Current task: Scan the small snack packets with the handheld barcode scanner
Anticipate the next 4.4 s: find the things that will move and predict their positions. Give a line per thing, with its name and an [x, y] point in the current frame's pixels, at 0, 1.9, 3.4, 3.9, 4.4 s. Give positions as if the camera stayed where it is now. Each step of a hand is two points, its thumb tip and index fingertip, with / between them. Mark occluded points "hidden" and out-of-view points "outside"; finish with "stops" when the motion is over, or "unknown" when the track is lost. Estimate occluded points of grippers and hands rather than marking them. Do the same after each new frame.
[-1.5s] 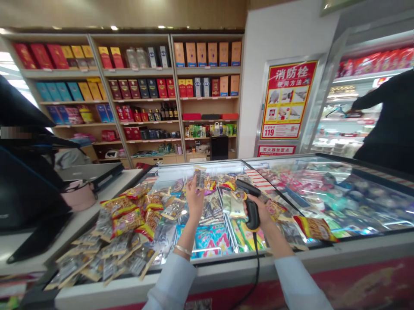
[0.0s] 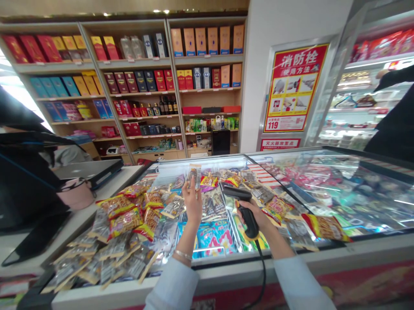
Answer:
black handheld barcode scanner: [245, 210] hidden [243, 191] stops
left hand: [198, 190]/[194, 177] [163, 216]/[163, 207] [207, 179]/[201, 176] [208, 183]/[203, 180] unknown

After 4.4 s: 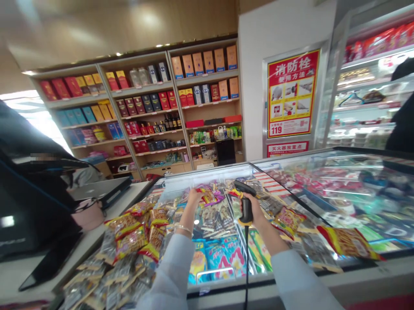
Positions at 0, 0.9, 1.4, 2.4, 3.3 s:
black handheld barcode scanner: [246, 201] [231, 216] [232, 216] [206, 230] [206, 230]
yellow and red snack packet: [209, 195] [197, 198] [197, 198] [162, 214] [162, 215]
right hand: [242, 194]/[243, 199] [224, 207]/[225, 214] [225, 207]/[226, 214] [201, 221]/[201, 228] [201, 220]/[200, 228]

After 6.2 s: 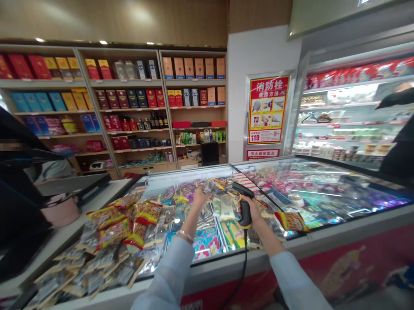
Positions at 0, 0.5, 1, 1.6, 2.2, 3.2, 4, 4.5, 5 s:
black handheld barcode scanner: [245, 203] [208, 210] [202, 215] [202, 214] [201, 215] [187, 223] [198, 218] [252, 206] [276, 205]
clear packet of dark snack: [208, 187] [174, 195] [178, 197] [178, 198] [173, 201] [155, 224] [152, 227] stops
left hand: [209, 195]/[206, 192] [175, 203]/[173, 197] [176, 205]/[174, 197] [176, 205]/[174, 198] [172, 207]/[169, 200] [153, 234]/[157, 222] [158, 231]/[163, 219] [214, 205]/[217, 197] [234, 199]/[234, 192]
right hand: [243, 196]/[244, 200] [205, 201]/[203, 206] [198, 206]/[198, 214] [199, 206]/[198, 212] [197, 206]/[197, 212] [185, 214]/[183, 221] [196, 208]/[194, 214] [249, 197]/[248, 203] [273, 199]/[271, 204]

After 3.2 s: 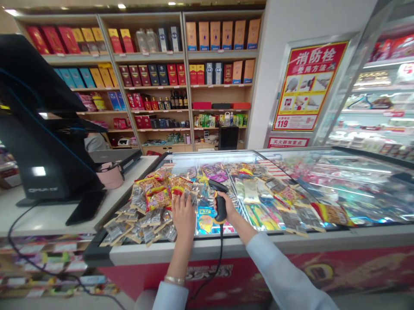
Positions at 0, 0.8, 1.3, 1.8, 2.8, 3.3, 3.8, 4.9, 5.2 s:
black handheld barcode scanner: [220, 200] [233, 197] [294, 193] [318, 196] [313, 197] [311, 192] [259, 186] [239, 195] [238, 196]
clear packet of dark snack: [276, 186] [276, 186] [276, 186] [276, 186] [266, 182] [260, 180] [218, 176] [205, 180] [205, 180]
left hand: [190, 205]/[192, 195] [194, 203]/[198, 194] [250, 187]/[252, 180] [265, 184]/[265, 177] unknown
right hand: [218, 192]/[216, 198] [231, 188]/[228, 193] [291, 183]/[288, 189] [316, 189]/[312, 194] [310, 190]/[307, 195] [306, 185]/[305, 191] [257, 178]/[256, 182] [236, 187]/[233, 192] [235, 187]/[234, 194]

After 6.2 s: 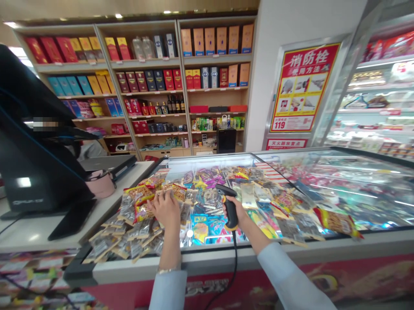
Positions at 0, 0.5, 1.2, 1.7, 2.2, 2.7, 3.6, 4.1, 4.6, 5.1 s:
black handheld barcode scanner: [230, 205] [243, 202] [333, 211] [327, 215] [327, 213] [307, 208] [303, 210] [306, 207] [270, 199] [221, 199]
yellow and red snack packet: [285, 202] [285, 202] [285, 202] [286, 201] [278, 191] [256, 183] [261, 184] [259, 182] [227, 180] [159, 185]
left hand: [171, 197]/[171, 191] [190, 191]/[189, 185] [284, 201]/[281, 191] [286, 210]/[285, 193] [283, 195]/[276, 186] [252, 180]/[256, 179] [257, 182]/[258, 179] [257, 181]/[257, 177] [225, 181]/[226, 175] [169, 185]/[160, 179]
right hand: [226, 196]/[225, 202] [241, 193]/[238, 199] [330, 204]/[324, 207] [326, 205]/[321, 209] [324, 203]/[320, 207] [303, 196]/[298, 200] [298, 198]/[295, 204] [301, 196]/[296, 201] [266, 190]/[264, 195] [217, 191]/[217, 197]

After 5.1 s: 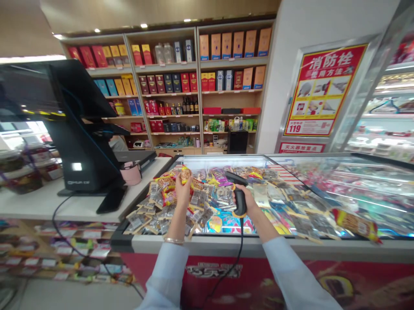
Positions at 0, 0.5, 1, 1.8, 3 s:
black handheld barcode scanner: [239, 192] [224, 198] [222, 201] [252, 196] [342, 213]
left hand: [192, 176]/[184, 171] [186, 184]/[181, 177] [187, 186]/[184, 181] [211, 186]/[208, 175] [309, 210]/[299, 194]
right hand: [235, 185]/[235, 190] [222, 191]/[221, 197] [219, 193]/[218, 199] [249, 188]/[246, 193] [338, 205]/[333, 208]

